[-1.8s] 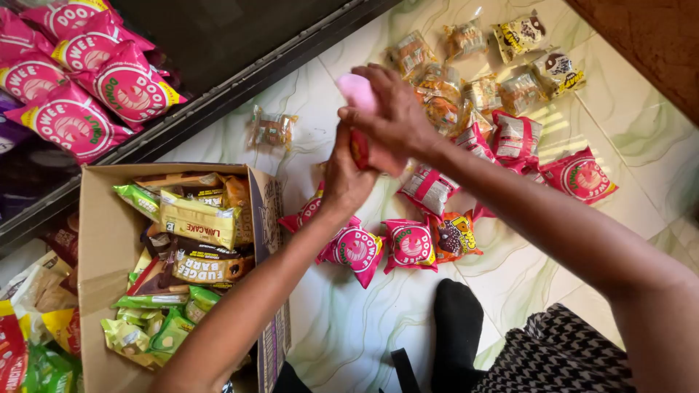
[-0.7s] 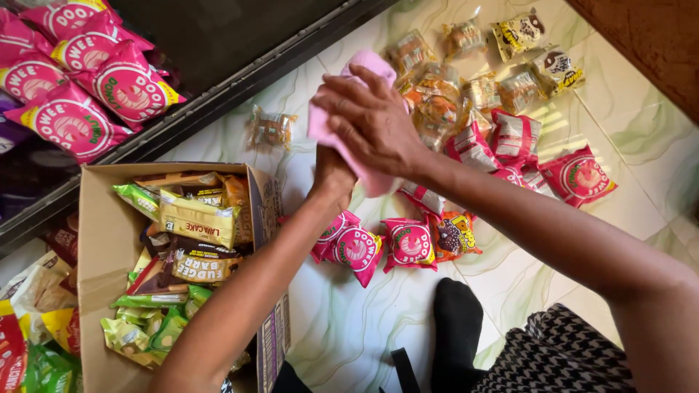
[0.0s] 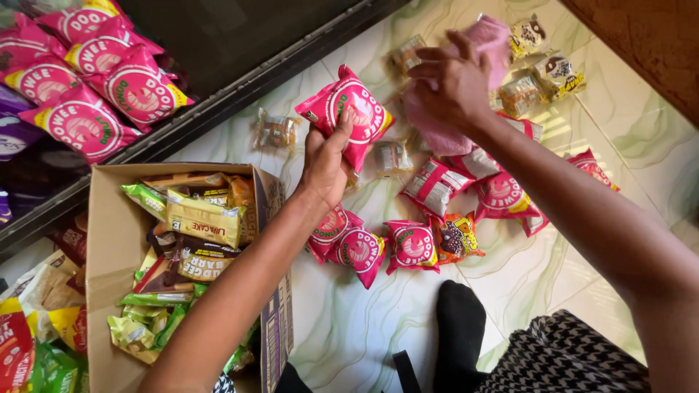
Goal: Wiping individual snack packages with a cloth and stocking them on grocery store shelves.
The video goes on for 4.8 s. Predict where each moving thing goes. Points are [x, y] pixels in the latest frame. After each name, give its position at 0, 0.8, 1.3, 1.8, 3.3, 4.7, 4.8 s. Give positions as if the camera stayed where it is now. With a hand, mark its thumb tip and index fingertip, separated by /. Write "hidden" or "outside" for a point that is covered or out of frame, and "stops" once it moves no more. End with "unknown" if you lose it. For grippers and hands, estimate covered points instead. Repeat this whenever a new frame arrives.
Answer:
pink cloth: [459, 93] [448, 111] [448, 111] [448, 111] [448, 111] [376, 134] [400, 101]
pink Doowee donut packet: [347, 115] [145, 103] [118, 116] [118, 114] hidden [143, 103] [143, 103]
pink Doowee donut packet: [330, 228] [330, 228] [330, 228] [330, 228] [330, 228] [394, 178] [385, 153]
left hand: [345, 110]/[346, 97] [156, 121]/[104, 96] [139, 139]/[51, 110] [133, 141]/[52, 98] [132, 130]/[79, 73] [409, 165]/[389, 130] [399, 164]/[381, 136]
right hand: [417, 79]/[412, 67] [162, 127]/[164, 87] [130, 137]/[140, 99] [132, 131]/[129, 78] [189, 114]/[163, 46] [373, 111]/[369, 85] [393, 89]/[393, 72]

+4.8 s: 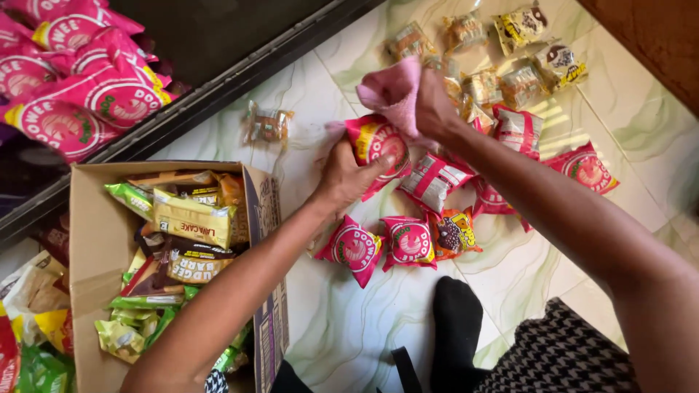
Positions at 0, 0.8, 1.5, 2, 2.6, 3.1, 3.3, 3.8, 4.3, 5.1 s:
pink cloth: [395, 96] [364, 114] [399, 128] [365, 127] stops
pink Doowee donut packet: [379, 151] [341, 131] [327, 112] [152, 132] outside outside outside outside outside [9, 174]
left hand: [394, 162]/[375, 132] [330, 103]/[335, 94] [306, 91]/[303, 94] [170, 139]/[141, 113] outside [8, 175]/outside outside outside outside [41, 143]/outside
right hand: [388, 83]/[388, 64] [364, 89]/[358, 90] [385, 98]/[370, 68] [168, 141]/[163, 112] outside outside outside [6, 173]/outside [8, 182]/outside [88, 124]/[55, 108]

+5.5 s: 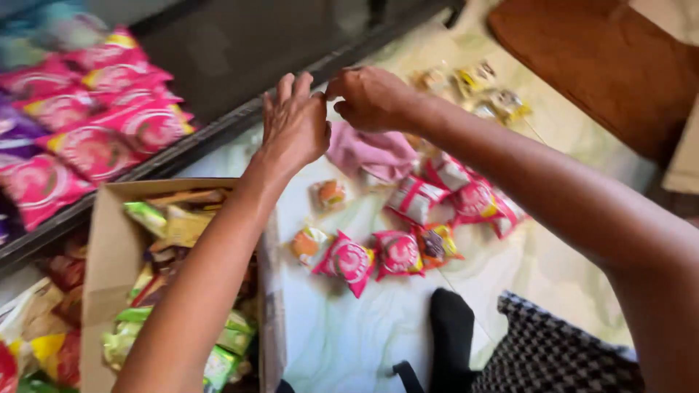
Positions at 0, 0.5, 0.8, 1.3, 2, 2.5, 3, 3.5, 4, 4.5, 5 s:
pink cloth: [371, 151] [371, 151] [371, 151] [371, 151] [358, 150] [328, 180] [348, 157] [376, 148] [370, 156] [356, 148] [376, 170]
pink Doowee donut packet: hidden [447, 174] [441, 166] [431, 129] [345, 195] [344, 190] [344, 187] [352, 163] [359, 184] [336, 173] [335, 140]
left hand: [323, 124]/[326, 92] [419, 168]/[427, 159] [434, 182]/[427, 158] [442, 149]/[424, 133] [348, 199]/[335, 191] [333, 177]/[339, 176] [344, 184]/[339, 179] [352, 166]/[350, 154] [344, 150]/[353, 149] [336, 160]/[339, 147] [354, 160]/[318, 120]
right hand: [345, 106]/[326, 93] [450, 170]/[439, 167] [447, 173]/[449, 169] [434, 143]/[446, 134] [376, 185]/[365, 154] [333, 180]/[327, 165] [359, 148]/[360, 128] [369, 132]/[361, 136] [359, 143]/[360, 134] [354, 128]/[353, 126] [342, 138]/[343, 125]

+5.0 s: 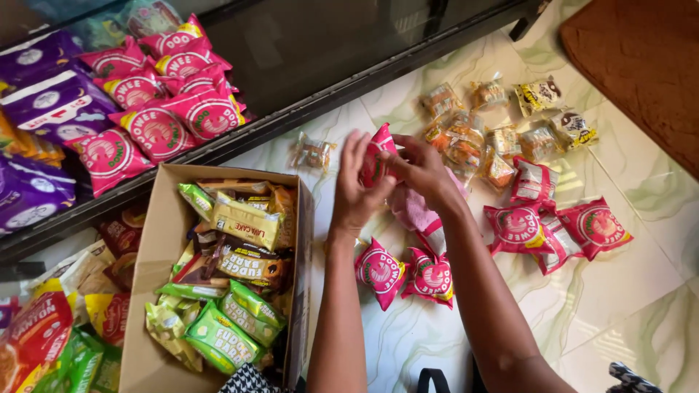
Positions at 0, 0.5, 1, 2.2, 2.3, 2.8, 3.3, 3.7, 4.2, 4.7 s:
pink cloth: [417, 205] [417, 205] [417, 205] [417, 205] [417, 205] [417, 205] [417, 205] [417, 205] [417, 205] [454, 141]
pink Doowee donut packet: [378, 156] [275, 171] [47, 169] [15, 166] stops
pink Doowee donut packet: [379, 272] [379, 272] [379, 272] [379, 272] [379, 272] [379, 272] [379, 272] [379, 272] [385, 226] [414, 181]
pink Doowee donut packet: [430, 277] [430, 277] [430, 277] [430, 277] [430, 277] [430, 277] [430, 277] [430, 277] [434, 268] [444, 224]
pink Doowee donut packet: [433, 235] [433, 235] [433, 235] [433, 235] [433, 235] [433, 235] [433, 235] [433, 235] [466, 218] [488, 183]
clear-wrapped orange pastry: [336, 252] [336, 252] [336, 252] [336, 252] [336, 252] [336, 252] [336, 252] [343, 247] [352, 241] [384, 186]
left hand: [394, 178]/[363, 135] [263, 168]/[265, 157] [57, 192]/[4, 191] [94, 179]/[52, 199] [82, 171]/[30, 192] [290, 125]/[262, 100] [426, 190]/[416, 169] [378, 209]/[365, 182] [367, 257]/[345, 213] [393, 190]/[374, 164]
right hand: [385, 155]/[386, 141] [294, 170]/[285, 149] [92, 167]/[55, 139] [82, 149]/[67, 127] [94, 142]/[83, 124] [295, 129]/[286, 114] [448, 185]/[440, 175] [416, 295]/[389, 246] [404, 254]/[381, 241] [423, 212]/[412, 169]

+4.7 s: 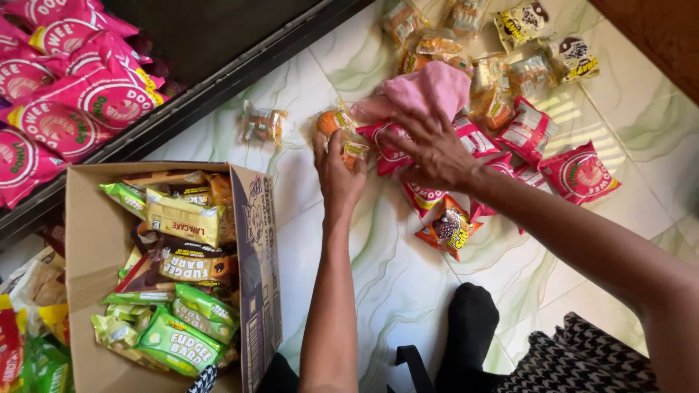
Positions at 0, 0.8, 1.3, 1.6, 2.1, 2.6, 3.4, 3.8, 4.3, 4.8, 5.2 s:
pink cloth: [428, 93] [396, 101] [329, 141] [350, 105] [382, 123] [413, 106] [390, 99] [408, 59] [393, 159] stops
pink Doowee donut packet: [388, 144] [391, 171] [356, 158] [329, 149] [349, 172] [363, 145] [360, 171] [406, 127] [410, 76] [282, 55] [165, 13]
pink Doowee donut packet: [423, 192] [414, 207] stops
pink Doowee donut packet: [472, 140] [449, 151] stops
clear-wrapped orange pastry: [353, 154] [321, 184] stops
left hand: [365, 156]/[341, 129] [384, 178]/[376, 161] [332, 137]/[355, 125] [330, 147]/[328, 123] [336, 174]/[345, 146] [315, 140]/[340, 128] [388, 168]/[404, 142] [463, 175]/[435, 124] [432, 149]/[425, 28] [279, 84]/[200, 11] [130, 22]/outside
right hand: [400, 180]/[382, 131] [414, 103]/[411, 80] [328, 152]/[321, 114] [348, 92]/[339, 70] [377, 123]/[372, 121] [418, 107]/[421, 104] [431, 135]/[411, 102] [450, 83]/[431, 68] [464, 103]/[423, 63] [287, 67]/[278, 33] [155, 13]/outside

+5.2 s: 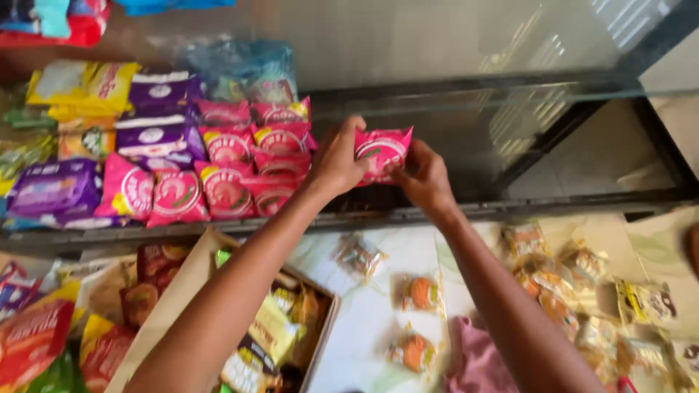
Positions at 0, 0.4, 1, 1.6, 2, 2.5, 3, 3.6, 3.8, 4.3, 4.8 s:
pink cloth: [478, 358] [478, 358] [478, 358] [478, 358] [478, 358] [478, 358] [477, 312] [626, 364] [533, 362] [529, 360] [560, 353]
pink Doowee donut packet: [381, 155] [368, 110] [349, 89] [345, 96] [326, 91] stops
pink Doowee donut packet: [542, 368] [542, 368] [542, 368] [542, 368] [542, 368] [542, 368] [542, 368] [542, 368] [497, 344] [535, 335] [557, 358]
left hand: [364, 158]/[359, 123] [339, 98]/[347, 86] [332, 79]/[326, 74] [334, 86]/[329, 78] [376, 109]/[375, 96] [546, 270]/[549, 254] [521, 361]/[545, 326] [560, 336]/[566, 313] [499, 322]/[494, 308] [540, 341]/[519, 318] [557, 361]/[548, 333]
right hand: [387, 164]/[393, 146] [364, 119]/[377, 113] [349, 93]/[355, 86] [349, 102]/[353, 75] [398, 118]/[394, 83] [572, 284]/[572, 246] [565, 372]/[562, 347] [654, 378]/[654, 355] [540, 361]/[552, 340] [546, 359]/[550, 342] [583, 371]/[591, 347]

